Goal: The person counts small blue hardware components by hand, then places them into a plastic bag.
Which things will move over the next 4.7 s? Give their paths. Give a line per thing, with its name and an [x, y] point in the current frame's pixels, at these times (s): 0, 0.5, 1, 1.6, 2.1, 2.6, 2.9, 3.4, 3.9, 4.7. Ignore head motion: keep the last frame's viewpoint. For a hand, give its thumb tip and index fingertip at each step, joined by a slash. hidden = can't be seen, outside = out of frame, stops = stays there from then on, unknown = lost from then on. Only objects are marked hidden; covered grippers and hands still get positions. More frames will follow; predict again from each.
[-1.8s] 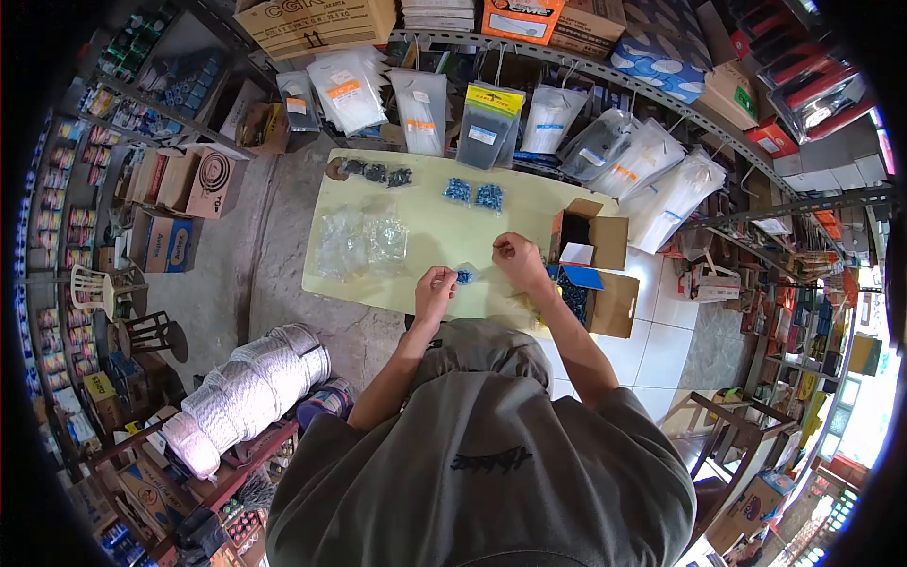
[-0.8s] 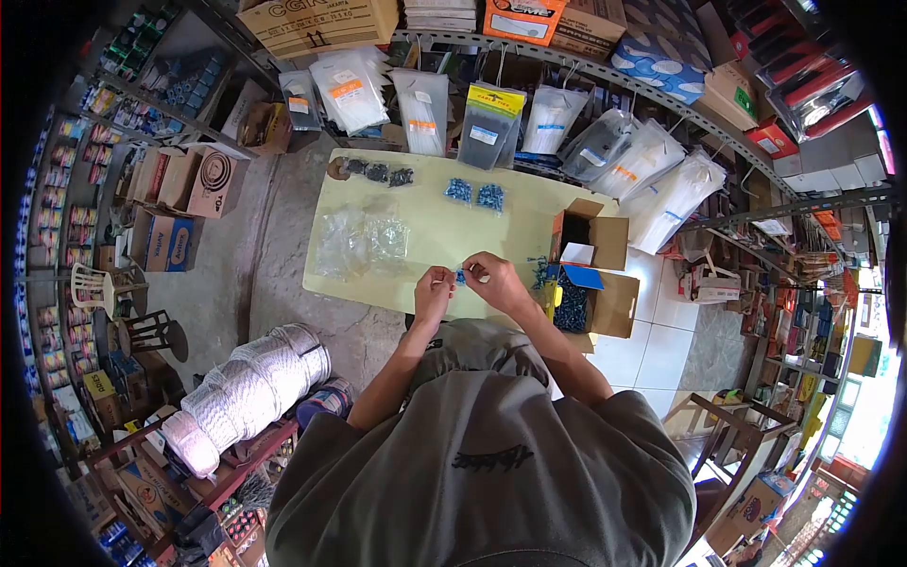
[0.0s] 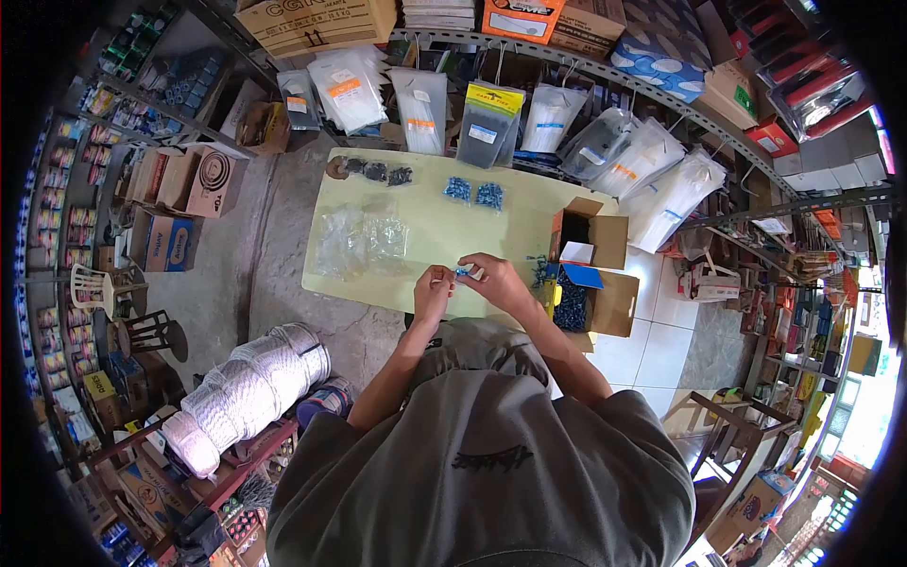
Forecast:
pinch of small blue components: hidden hidden [506, 250] [469, 270] hidden hidden hidden hidden hidden hidden
right hand: [462, 277]/[464, 263] [532, 261]/[531, 253] [509, 253]/[507, 246] [462, 279]/[463, 269] [468, 279]/[466, 267] [534, 264]/[536, 259] [534, 254]/[534, 252] [530, 253]/[531, 250] [498, 255]/[496, 250] [468, 267]/[463, 264]

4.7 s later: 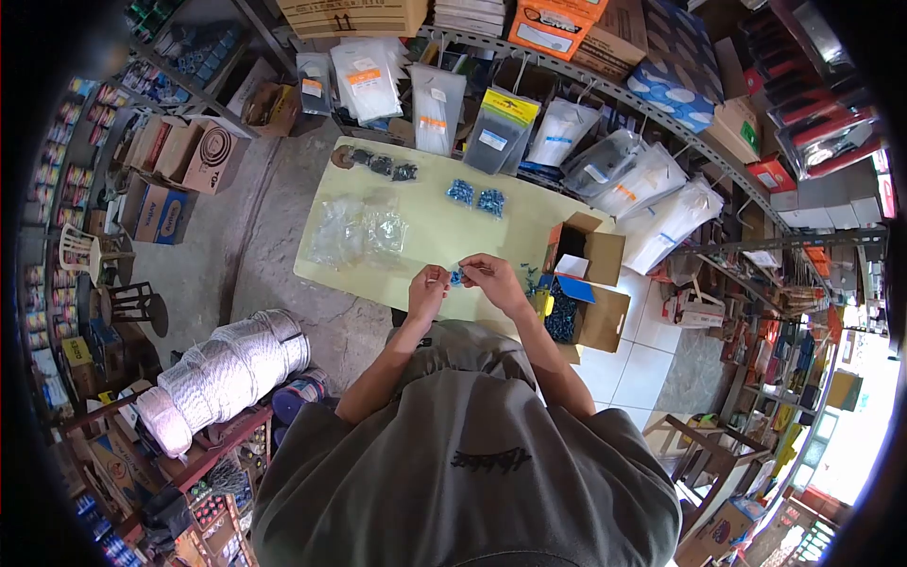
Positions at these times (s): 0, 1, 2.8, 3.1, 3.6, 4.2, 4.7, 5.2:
right hand: [467, 268]/[461, 265] [463, 273]/[463, 266] [513, 255]/[511, 256] [501, 253]/[501, 246] [465, 281]/[471, 273] [463, 283]/[467, 276] [526, 272]/[528, 266] [519, 265]/[518, 260]

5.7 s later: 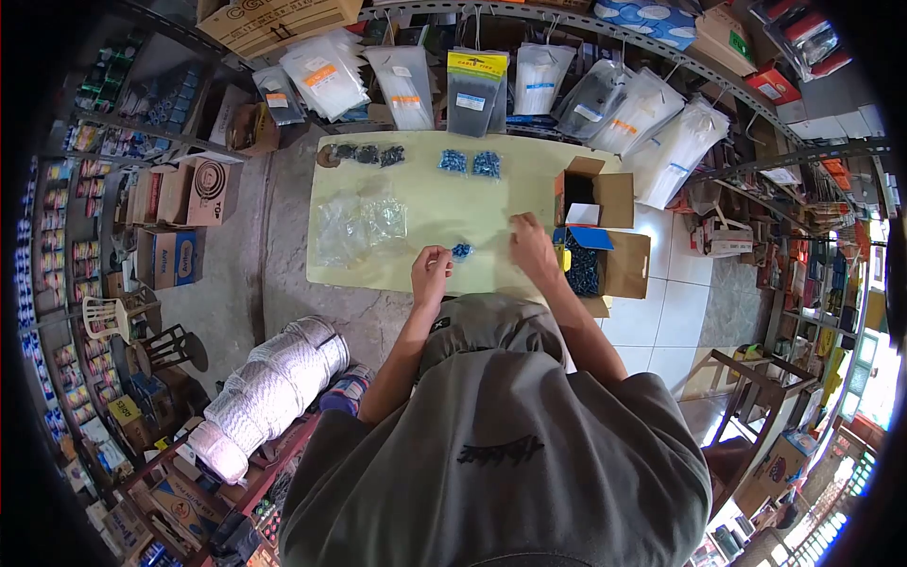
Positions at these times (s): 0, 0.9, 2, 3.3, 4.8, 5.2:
right hand: [514, 234]/[512, 224] [523, 235]/[520, 226] [536, 228]/[535, 227] [456, 252]/[458, 245] [534, 229]/[537, 224] [536, 244]/[543, 232]

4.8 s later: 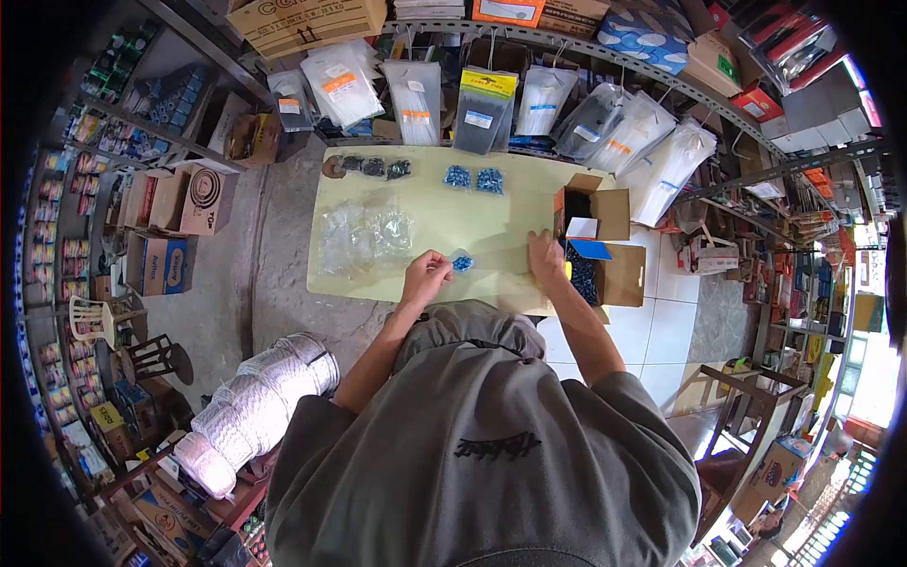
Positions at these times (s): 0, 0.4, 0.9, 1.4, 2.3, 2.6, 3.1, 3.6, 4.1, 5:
pinch of small blue components: hidden hidden hidden hidden [524, 261] [526, 257] [493, 250] [466, 252] stops
right hand: [535, 243]/[537, 238] [537, 257]/[544, 246] [541, 272]/[543, 261] [541, 270]/[539, 256] [528, 267]/[526, 259] [532, 260]/[531, 252] [493, 255]/[492, 246] [467, 258]/[466, 249] stops

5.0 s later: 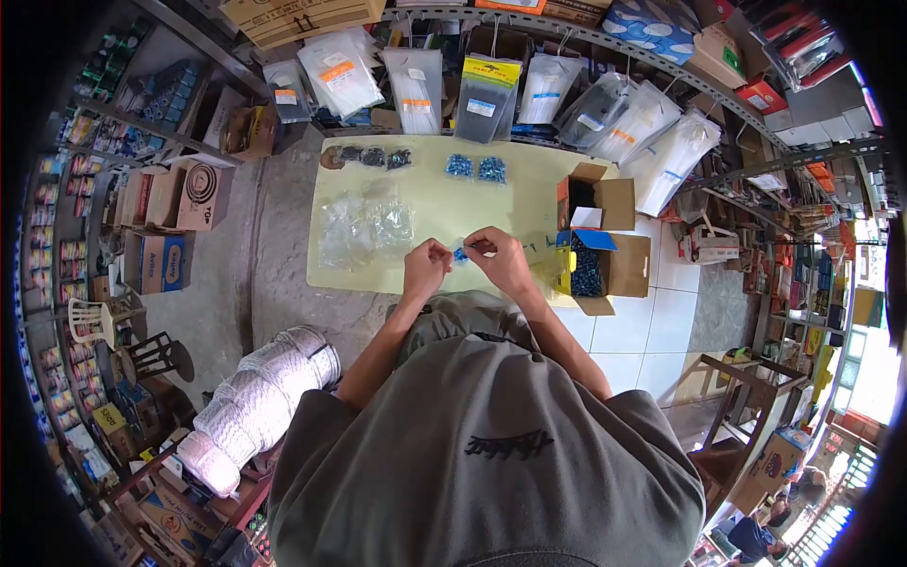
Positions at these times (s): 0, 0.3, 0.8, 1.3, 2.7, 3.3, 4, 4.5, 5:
right hand: [468, 251]/[470, 241] [468, 247]/[469, 237] [467, 247]/[467, 238] [465, 247]/[468, 237] [465, 252]/[464, 241] [528, 257]/[525, 246] [475, 250]/[475, 241] [465, 254]/[464, 245] [462, 252]/[463, 243]

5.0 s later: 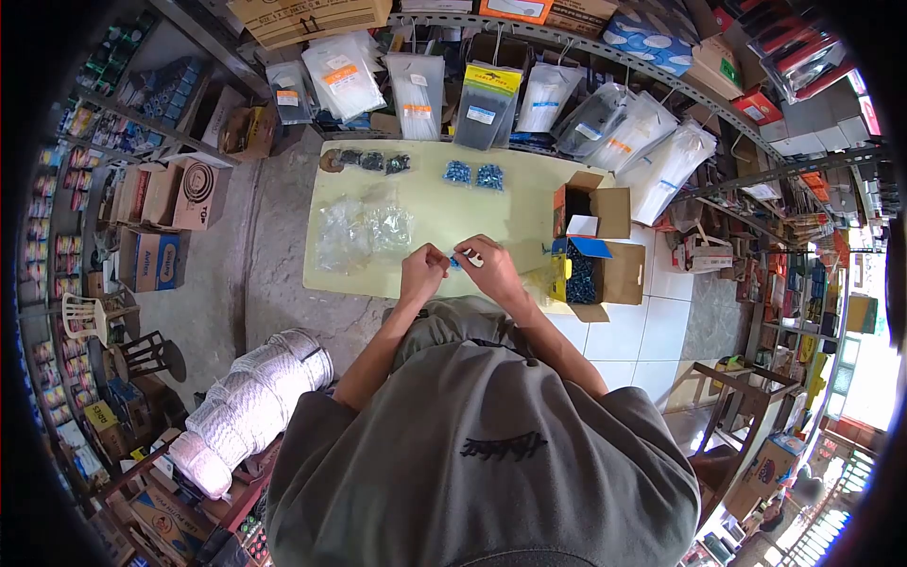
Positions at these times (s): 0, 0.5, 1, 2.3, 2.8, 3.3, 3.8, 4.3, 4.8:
right hand: [460, 257]/[461, 249] [497, 253]/[496, 239] [533, 248]/[533, 243] [465, 258]/[467, 246] [461, 262]/[462, 250] [531, 249]/[531, 238] [508, 238]/[506, 231] [494, 253]/[493, 242] [576, 278]/[579, 245]

